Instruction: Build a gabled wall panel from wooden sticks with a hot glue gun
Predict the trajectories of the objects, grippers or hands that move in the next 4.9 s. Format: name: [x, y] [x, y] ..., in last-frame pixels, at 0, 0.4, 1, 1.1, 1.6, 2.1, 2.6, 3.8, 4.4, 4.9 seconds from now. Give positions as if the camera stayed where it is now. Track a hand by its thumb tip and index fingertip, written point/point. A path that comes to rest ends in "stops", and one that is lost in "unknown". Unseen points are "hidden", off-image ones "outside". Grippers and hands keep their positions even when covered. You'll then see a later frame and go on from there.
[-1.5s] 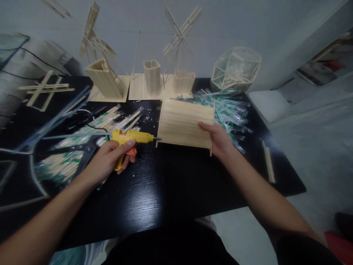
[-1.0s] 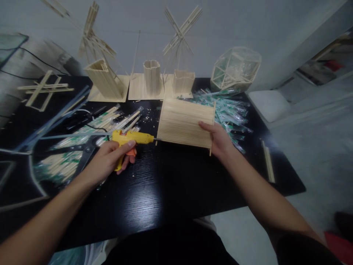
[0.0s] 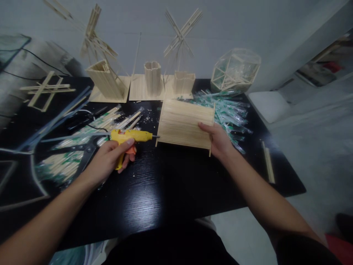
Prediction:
yellow hot glue gun: [129, 136] [125, 134] [128, 137] [128, 136] [119, 131] [118, 133] [120, 135] [121, 134] [118, 131] [123, 134]
wooden stick panel: [185, 124] [184, 126] [185, 125] [185, 126] [181, 130] [182, 128] [182, 128] [181, 130] [177, 138] [180, 136]
left hand: [135, 140]/[135, 154] [133, 137]/[133, 151] [134, 142]/[134, 155] [133, 141]/[133, 154] [127, 136]/[129, 150] [127, 139]/[121, 157] [128, 140]/[122, 157] [130, 141]/[128, 153] [126, 135]/[122, 157] [129, 138]/[125, 158]
right hand: [197, 124]/[196, 119] [196, 125]/[195, 119] [197, 124]/[196, 120] [196, 125]/[196, 120] [193, 128]/[193, 124] [194, 127]/[194, 123] [194, 127]/[193, 124] [193, 128]/[193, 125] [190, 133]/[188, 129] [192, 131]/[190, 128]

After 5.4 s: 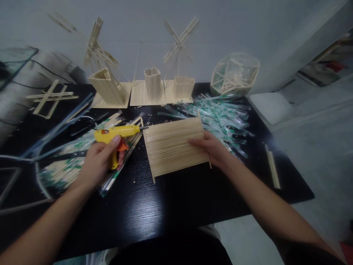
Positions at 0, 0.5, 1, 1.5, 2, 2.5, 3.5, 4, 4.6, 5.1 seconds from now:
yellow hot glue gun: [115, 134] [112, 134] [112, 136] [115, 138] [117, 140] [116, 140] [119, 143] [121, 144] [128, 150] [114, 137]
wooden stick panel: [176, 146] [176, 146] [175, 146] [175, 145] [176, 146] [176, 145] [175, 146] [176, 145] [180, 138] [178, 133]
left hand: [122, 136]/[124, 159] [119, 137]/[122, 158] [121, 141]/[124, 152] [125, 145]/[121, 157] [127, 147]/[120, 157] [127, 146]/[120, 157] [129, 147]/[127, 151] [129, 147]/[126, 148] [136, 153]/[133, 156] [129, 140]/[133, 149]
right hand: [189, 140]/[186, 136] [189, 140]/[187, 135] [188, 141]/[186, 136] [187, 142]/[186, 138] [187, 141]/[186, 138] [188, 141]/[187, 137] [186, 141]/[186, 138] [187, 140]/[187, 137] [191, 134]/[191, 133] [195, 131]/[193, 129]

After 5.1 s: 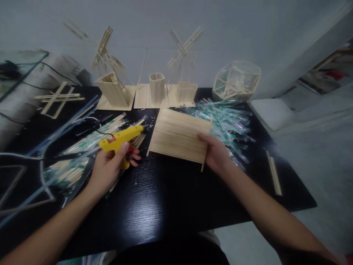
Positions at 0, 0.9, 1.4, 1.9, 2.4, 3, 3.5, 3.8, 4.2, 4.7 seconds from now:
yellow hot glue gun: [119, 138] [128, 151] [123, 144] [128, 148] [133, 152] [135, 153] stops
wooden stick panel: [180, 136] [165, 146] [161, 149] [172, 153] [195, 130] [195, 131] [190, 135] stops
left hand: [133, 142]/[136, 150] [151, 160]/[143, 160] [144, 155]/[137, 152] [144, 154]/[141, 152] [140, 154]/[140, 152] [142, 154]/[138, 156] stops
right hand: [197, 134]/[195, 132] [177, 162]/[181, 133] [184, 172]/[172, 163] [177, 167]/[173, 156] [188, 144]/[189, 132] [186, 148]/[187, 134] [185, 147]/[184, 135] [185, 146]/[184, 139] stops

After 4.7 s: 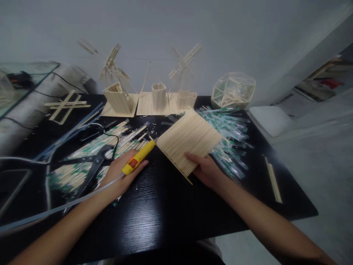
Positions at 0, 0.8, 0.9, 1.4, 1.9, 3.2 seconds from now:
yellow hot glue gun: [138, 158] [137, 157] [136, 156] [139, 158] [140, 158] [148, 136]
wooden stick panel: [189, 141] [191, 139] [191, 139] [192, 139] [196, 135] [208, 129]
left hand: [146, 160]/[142, 162] [144, 160]/[140, 160] [144, 159]/[139, 160] [146, 162]/[142, 161] [146, 162]/[142, 162] [143, 145]/[144, 137]
right hand: [185, 153]/[184, 146] [186, 153]/[186, 141] [186, 153]/[185, 140] [187, 152]/[186, 140] [191, 146]/[192, 135] [199, 137]/[201, 124]

